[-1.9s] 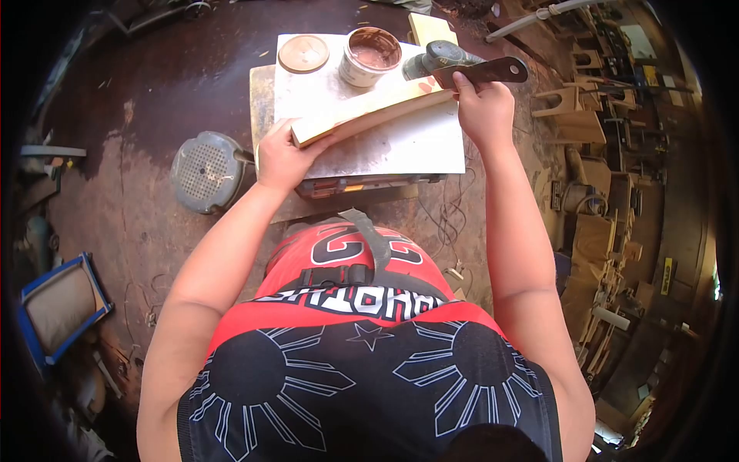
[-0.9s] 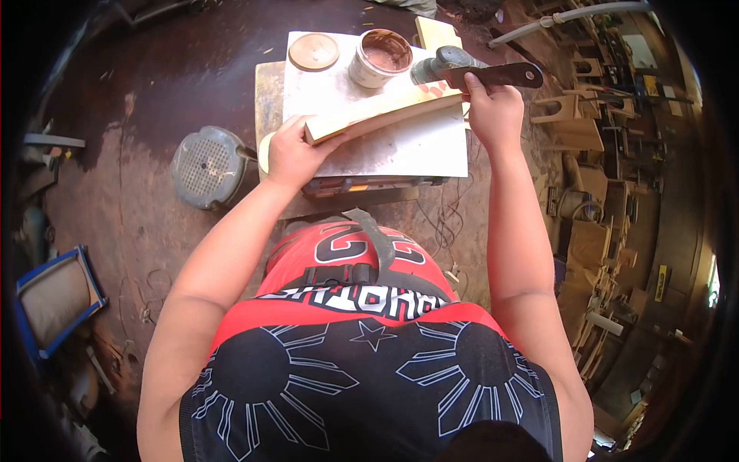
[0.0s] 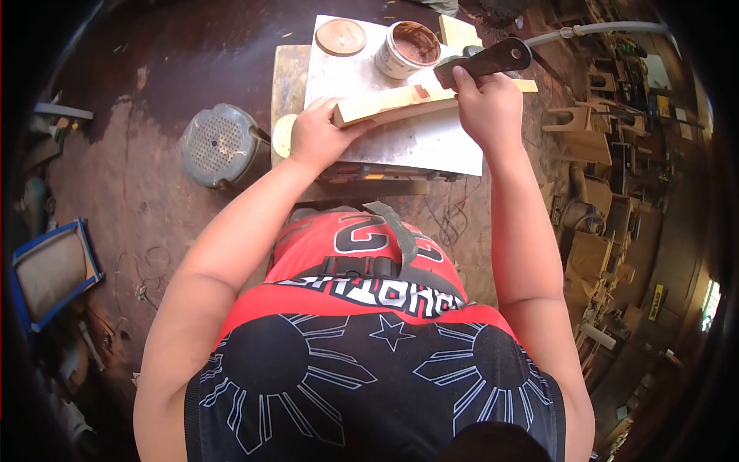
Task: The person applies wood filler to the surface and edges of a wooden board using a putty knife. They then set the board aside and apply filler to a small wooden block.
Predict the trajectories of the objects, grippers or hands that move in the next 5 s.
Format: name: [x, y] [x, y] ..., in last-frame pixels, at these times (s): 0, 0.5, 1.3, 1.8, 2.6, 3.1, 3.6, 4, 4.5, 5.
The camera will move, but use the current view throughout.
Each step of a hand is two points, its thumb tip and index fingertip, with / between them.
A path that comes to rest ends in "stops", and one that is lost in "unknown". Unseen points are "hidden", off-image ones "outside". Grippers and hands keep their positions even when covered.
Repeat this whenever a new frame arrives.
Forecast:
long wooden board: [436, 96] [436, 98] [466, 91] [442, 93] [416, 100] [414, 102] [406, 101] [408, 103] [404, 99] [401, 103]
black-handled putty knife: [483, 62] [487, 70] [433, 91] [417, 106] [456, 81] [446, 68] [438, 83] [436, 77] [439, 89] [458, 72]
right hand: [454, 69]/[457, 82] [460, 77]/[462, 90] [412, 99]/[413, 97] [400, 112]/[399, 109] [433, 88]/[437, 82] [419, 80]/[420, 81] [406, 91]/[405, 88] [406, 89]/[404, 82] [410, 93]/[400, 86] [429, 75]/[430, 103]

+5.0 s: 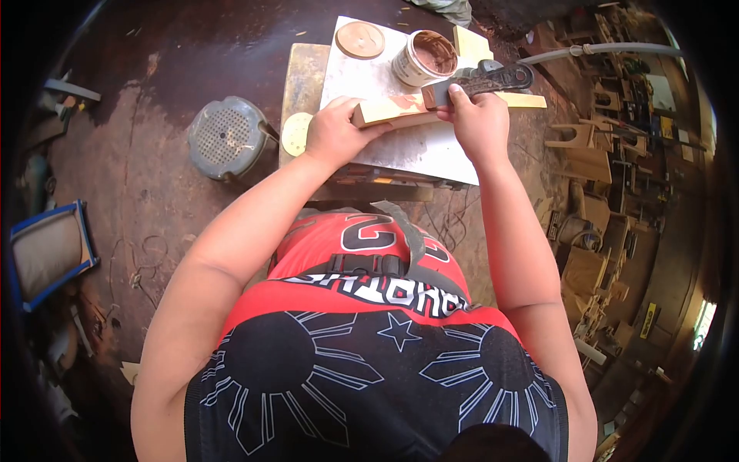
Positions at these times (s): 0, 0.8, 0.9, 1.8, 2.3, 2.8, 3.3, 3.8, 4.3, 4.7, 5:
long wooden board: [420, 110] [431, 109] [464, 99] [405, 108] [456, 105] [495, 102] [459, 105] [445, 117] [432, 119] [407, 121] [454, 101]
black-handled putty knife: [478, 84] [468, 79] [445, 106] [446, 76] [448, 134] [450, 111] [443, 145] [499, 99] [473, 92] [456, 88] [434, 140]
right hand: [450, 85]/[448, 112] [439, 86]/[435, 90] [428, 106]/[419, 97] [413, 86]/[418, 90] [429, 131]/[422, 118] [419, 119]/[417, 111] [429, 140]/[422, 113] [474, 98]/[462, 108] [449, 96]/[446, 112] [428, 91]/[422, 102] [420, 131]/[406, 108]

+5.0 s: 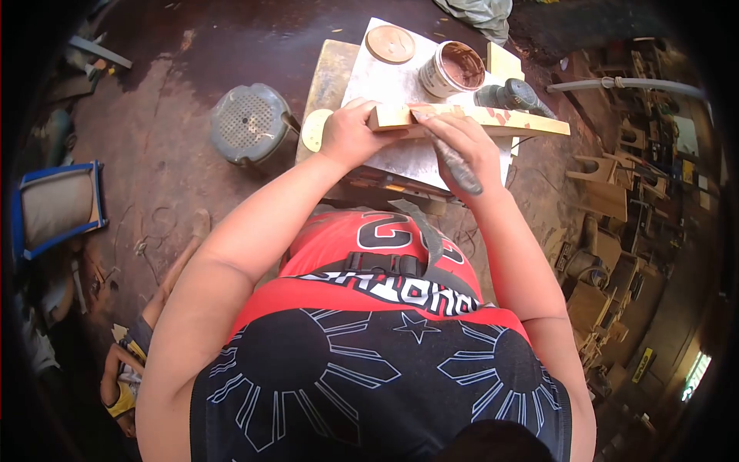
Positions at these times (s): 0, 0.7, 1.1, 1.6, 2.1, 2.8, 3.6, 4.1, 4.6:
long wooden board: [476, 117] [449, 122] [508, 127] [475, 119] [444, 121] [476, 121] [526, 129] [470, 122] [480, 127]
black-handled putty knife: [448, 154] [514, 120] [469, 112] [438, 141] [506, 108] [432, 129] [470, 115] [547, 111] [602, 182]
left hand: [406, 132]/[392, 110] [404, 135]/[391, 110] [403, 136]/[389, 113] [406, 134]/[390, 111] [405, 135]/[391, 110] [401, 136]/[388, 114] [406, 134]/[394, 110] [402, 134]/[381, 107] [511, 209]/[522, 181]
right hand: [435, 143]/[424, 117] [489, 114]/[481, 114] [436, 112]/[433, 123] [427, 136]/[413, 112] [480, 103]/[470, 127] [410, 132]/[400, 119] [434, 130]/[433, 117] [521, 108]/[510, 102] [596, 168]/[586, 154]

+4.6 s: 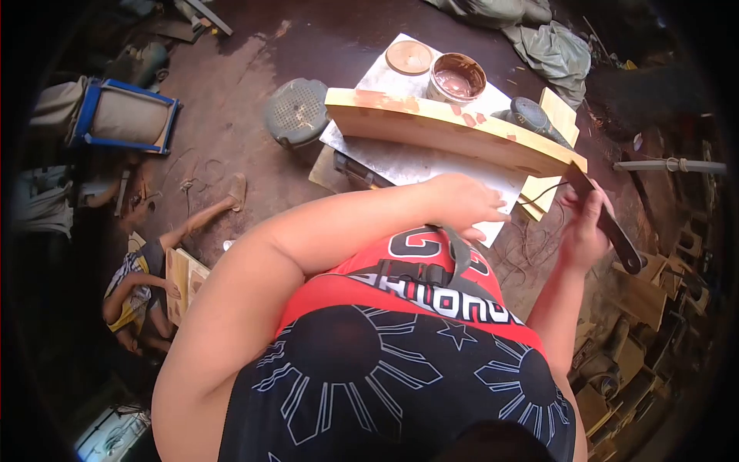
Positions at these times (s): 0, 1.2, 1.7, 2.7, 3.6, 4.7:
long wooden board: [456, 131] [481, 139] [451, 128] [445, 118] [380, 114] [413, 115]
black-handled putty knife: [604, 217] [589, 203] [526, 142] [528, 137] [450, 105] [477, 116]
left hand: [480, 233]/[503, 204] [391, 105]/[387, 60] [358, 116]/[360, 96] stops
right hand: [595, 192]/[587, 178] [574, 192]/[568, 188] [503, 132]/[502, 138] [502, 126]/[498, 140] [426, 102]/[426, 125] [448, 109]/[447, 129]

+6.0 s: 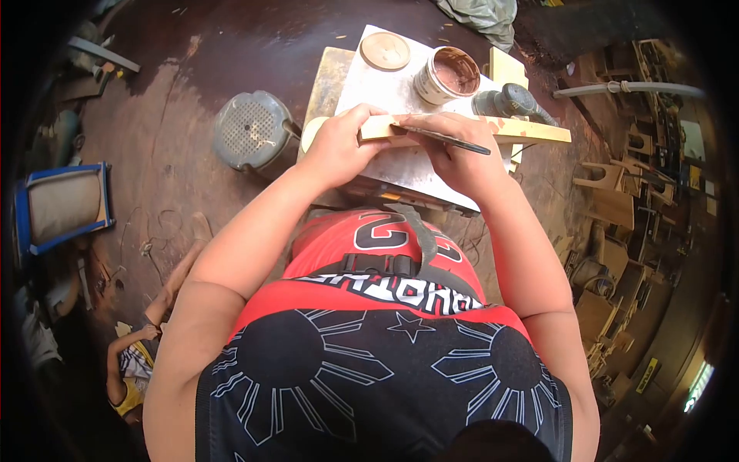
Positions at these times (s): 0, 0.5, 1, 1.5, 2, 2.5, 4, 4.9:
long wooden board: [499, 129] [455, 145] [455, 145] [462, 147] [486, 143] [486, 138] [487, 149] [479, 224]
black-handled putty knife: [441, 137] [451, 133] [450, 116] [501, 126] [409, 149] [540, 204] [566, 160] [576, 174]
left hand: [385, 143]/[383, 116] [388, 143]/[376, 118] [384, 144]/[369, 117] [390, 149]/[373, 123] [390, 146]/[376, 127] [438, 169]/[427, 111] [395, 145]/[355, 121] [372, 240]/[376, 247]
right hand: [419, 131]/[411, 122] [434, 144]/[416, 137] [434, 137]/[416, 133] [490, 140]/[480, 142] [408, 170]/[407, 161] [519, 198]/[514, 189] [560, 159]/[554, 152] [583, 173]/[570, 166]

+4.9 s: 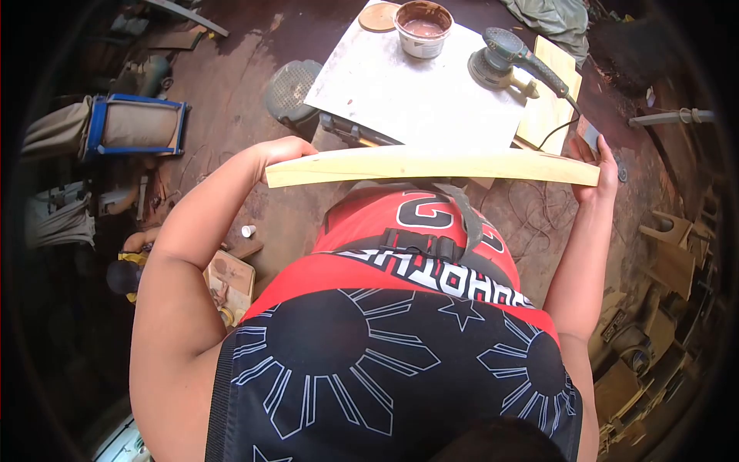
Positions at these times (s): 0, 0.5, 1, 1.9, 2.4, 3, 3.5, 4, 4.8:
long wooden board: [433, 164] [437, 156] [433, 148] [399, 148] [388, 153] [386, 145] stops
black-handled putty knife: [593, 141] [574, 137] [576, 135] [415, 190] [370, 198] [402, 162] [397, 165] [389, 181] [460, 150]
left hand: [316, 158]/[323, 169] [313, 157]/[318, 169] [299, 137]/[314, 146] [313, 173]/[321, 145] stops
right hand: [601, 137]/[586, 132] [579, 133]/[570, 130] [580, 132]/[572, 130] [404, 169]/[395, 144] [373, 181]/[361, 157] [380, 149]/[388, 141] [377, 152]/[385, 142] [370, 164]/[370, 145] [436, 143]/[434, 171]

